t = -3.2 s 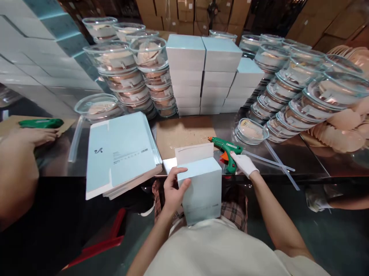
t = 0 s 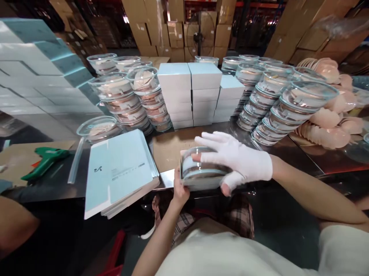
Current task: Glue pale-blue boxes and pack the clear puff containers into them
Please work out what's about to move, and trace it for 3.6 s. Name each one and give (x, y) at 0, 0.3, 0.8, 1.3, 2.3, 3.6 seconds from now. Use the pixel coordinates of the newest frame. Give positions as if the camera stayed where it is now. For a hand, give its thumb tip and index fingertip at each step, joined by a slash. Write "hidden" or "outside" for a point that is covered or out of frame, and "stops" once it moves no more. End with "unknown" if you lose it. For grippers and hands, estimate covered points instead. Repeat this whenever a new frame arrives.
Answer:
pale-blue box: (202, 179) (203, 173) (197, 175) (230, 187) (194, 194) (198, 189)
clear puff container: (202, 164) (205, 171) hidden hidden hidden hidden
left hand: (184, 181)/(186, 162) (187, 190)/(189, 171) (192, 193)/(186, 182) (230, 165)/(227, 165) (184, 182)/(182, 180) (192, 182)/(189, 179)
right hand: (219, 181)/(202, 150) (225, 187)/(220, 159) (236, 162)/(229, 157) (245, 164)/(244, 164) (226, 161)/(231, 162) (224, 164)/(222, 167)

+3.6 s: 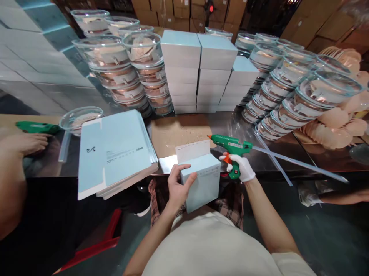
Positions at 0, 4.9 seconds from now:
green hot glue gun: (232, 149) (223, 150)
pale-blue box: (199, 179) (244, 65)
pale-blue box: (114, 151) (191, 125)
stack of pale-blue boxes: (201, 73) (203, 83)
left hand: (194, 172)/(190, 168) (182, 103)/(181, 99)

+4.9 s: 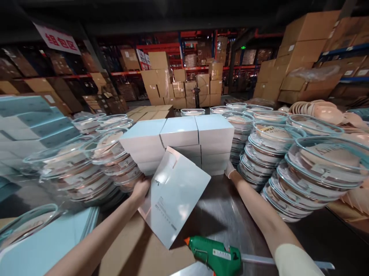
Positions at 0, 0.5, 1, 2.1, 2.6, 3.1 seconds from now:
pale-blue box: (214, 132) (224, 134) (217, 135) stops
pale-blue box: (175, 195) (179, 193) (186, 190) hidden outside outside
stack of pale-blue boxes: (183, 147) (193, 148) (185, 145) stops
left hand: (153, 180)/(154, 174) (157, 178)/(157, 171) (143, 164)/(145, 171) unknown

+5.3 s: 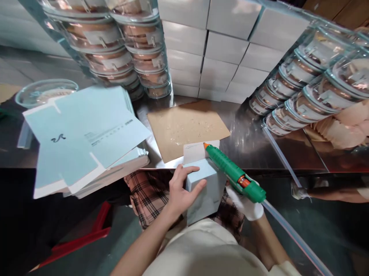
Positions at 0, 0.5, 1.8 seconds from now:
green hot glue gun: (234, 173) (234, 141) (236, 140)
pale-blue box: (203, 184) (202, 187) (214, 162)
left hand: (202, 178)/(198, 170) (195, 179)/(191, 171) (172, 166)/(171, 157)
right hand: (222, 187)/(225, 179) (234, 141)/(232, 149) (250, 184)/(250, 168)

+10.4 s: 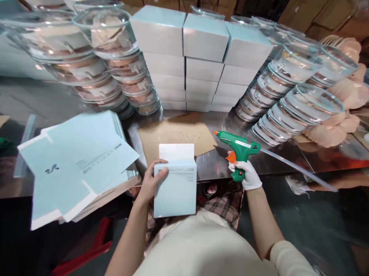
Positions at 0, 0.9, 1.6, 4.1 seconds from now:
green hot glue gun: (238, 149) (218, 181) (230, 152) (219, 152)
pale-blue box: (175, 184) (204, 187) (194, 186) outside
left hand: (167, 167)/(165, 164) (202, 181)/(197, 175) (188, 181)/(184, 175) unknown
right hand: (234, 164)/(232, 162) (215, 192)/(217, 187) (227, 158)/(224, 162) (238, 118)/(241, 96)

